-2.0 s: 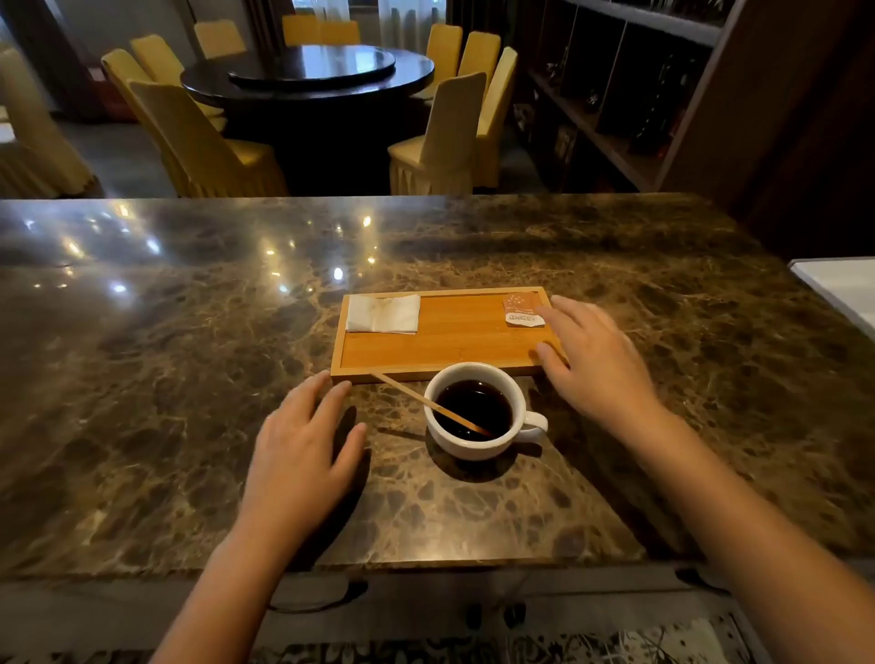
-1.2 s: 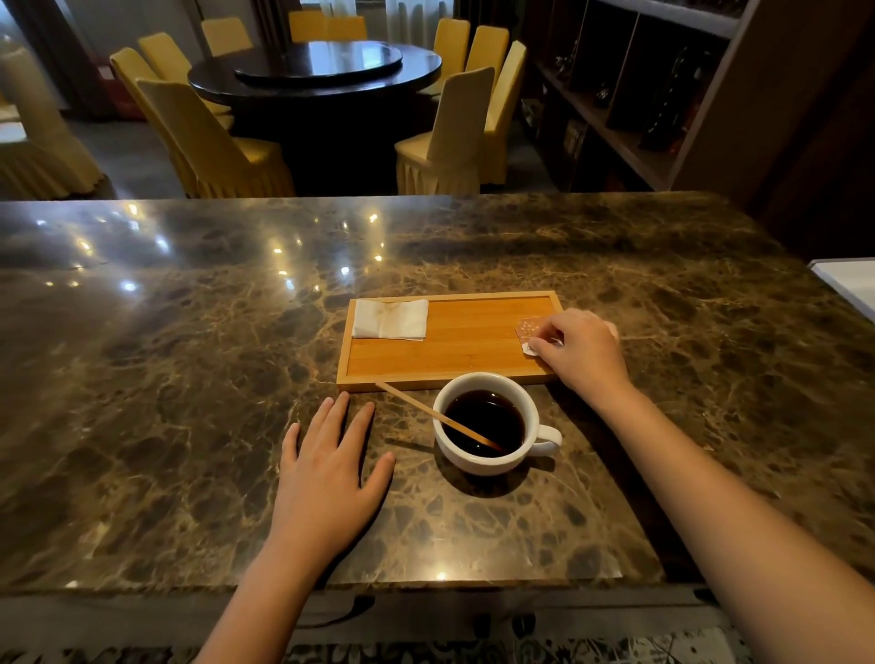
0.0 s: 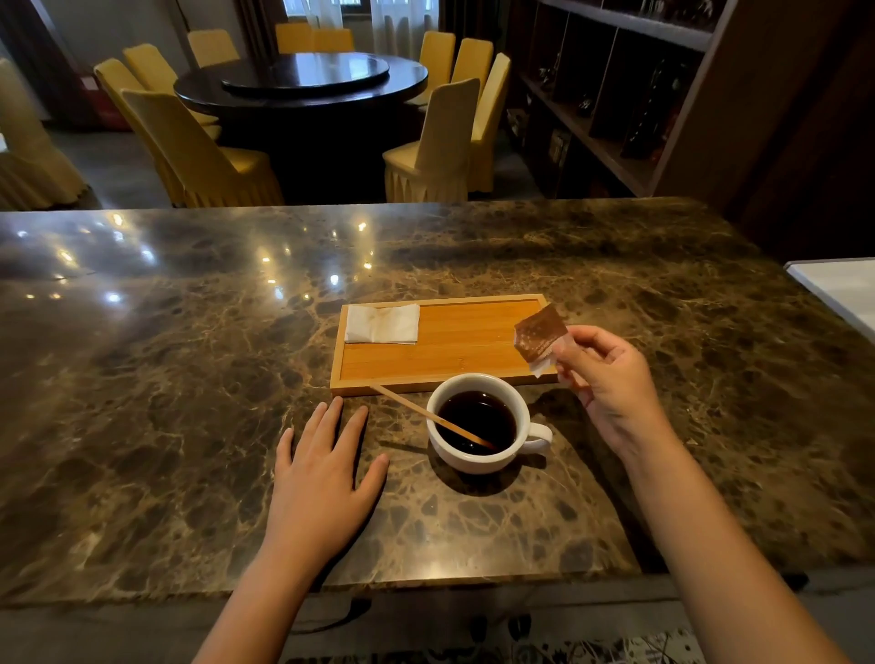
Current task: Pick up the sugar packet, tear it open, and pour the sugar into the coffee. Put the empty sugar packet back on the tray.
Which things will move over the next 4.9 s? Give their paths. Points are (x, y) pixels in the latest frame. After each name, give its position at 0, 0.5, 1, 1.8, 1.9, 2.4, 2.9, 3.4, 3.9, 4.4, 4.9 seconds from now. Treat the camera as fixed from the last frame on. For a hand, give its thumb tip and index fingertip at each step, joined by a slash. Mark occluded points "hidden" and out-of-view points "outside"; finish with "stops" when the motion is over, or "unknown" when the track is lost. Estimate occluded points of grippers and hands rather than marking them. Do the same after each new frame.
brown and white sugar packet: (541, 338) (500, 356) (493, 368) (506, 376) (508, 372) (541, 321) (532, 333) (529, 333) (525, 315) (531, 322) (531, 322)
wooden stirring stick: (431, 415) (431, 415) (431, 415) (431, 415) (431, 415) (431, 415) (431, 415) (431, 415) (431, 415) (431, 415) (415, 389)
right hand: (554, 342)/(554, 332) (522, 342)/(510, 330) (510, 350)/(498, 346) (524, 361)/(513, 358) (531, 351)/(519, 346) (550, 339)/(554, 332) (550, 332)/(552, 333) (523, 363)/(515, 338) (518, 340)/(512, 319) (422, 386)/(417, 358) (414, 382)/(406, 378)

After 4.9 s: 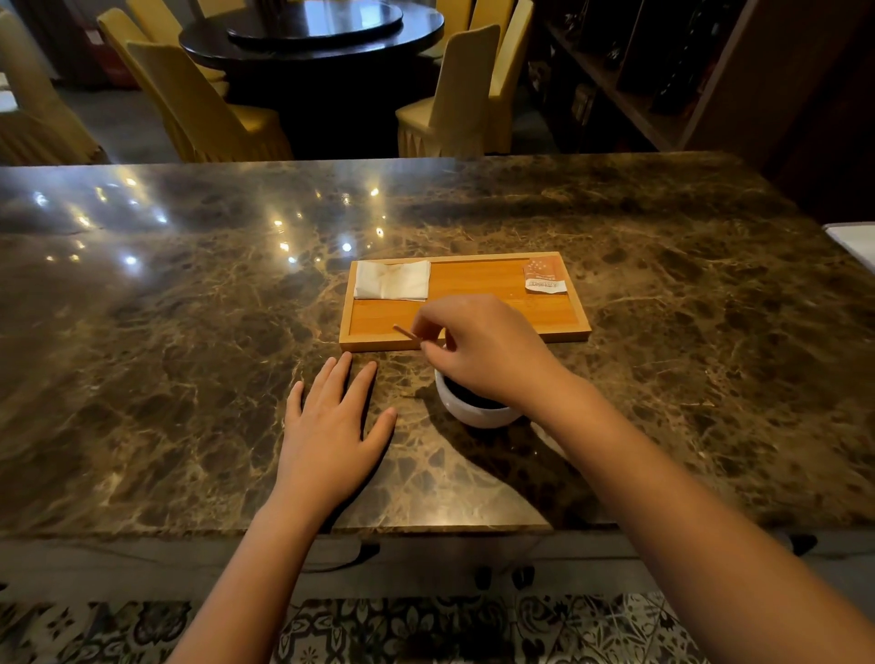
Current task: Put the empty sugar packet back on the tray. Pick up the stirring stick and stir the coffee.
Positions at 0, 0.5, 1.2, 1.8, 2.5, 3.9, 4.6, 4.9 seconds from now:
wooden stirring stick: (424, 344) (552, 341) (541, 342) (509, 357) (515, 363) (545, 337) (528, 308) (461, 247)
right hand: (422, 335)/(414, 331) (567, 320)/(564, 316) (558, 331)/(548, 332) (527, 338)/(518, 341) (535, 345)/(527, 348) (562, 322)/(554, 326) (551, 278)/(539, 269) (479, 230)/(468, 215)

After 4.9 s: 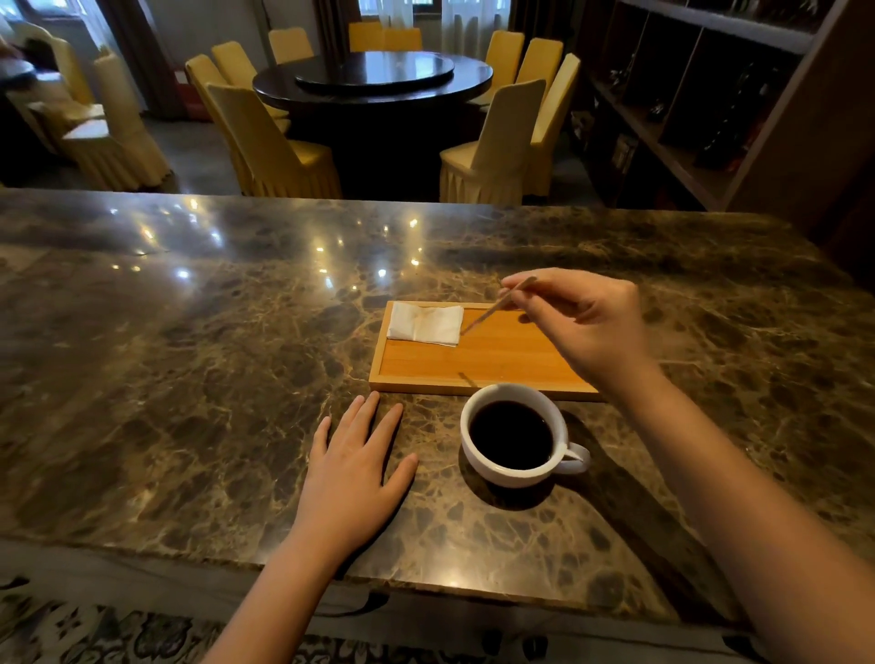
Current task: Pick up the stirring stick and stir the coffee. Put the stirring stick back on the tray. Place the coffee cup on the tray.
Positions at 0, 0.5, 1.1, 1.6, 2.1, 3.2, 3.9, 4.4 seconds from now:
wooden stirring stick: (498, 305) (459, 331) (425, 354) stops
white coffee cup: (514, 435) (514, 435) (514, 435) (514, 435) (514, 436) (527, 319) (514, 320) (513, 316)
right hand: (517, 292)/(507, 276) (435, 339)/(418, 330) (429, 380)/(429, 370) (532, 345)/(521, 323) (569, 448)/(559, 456) (585, 314)/(569, 330) (564, 310)/(551, 332) (563, 304)/(550, 320)

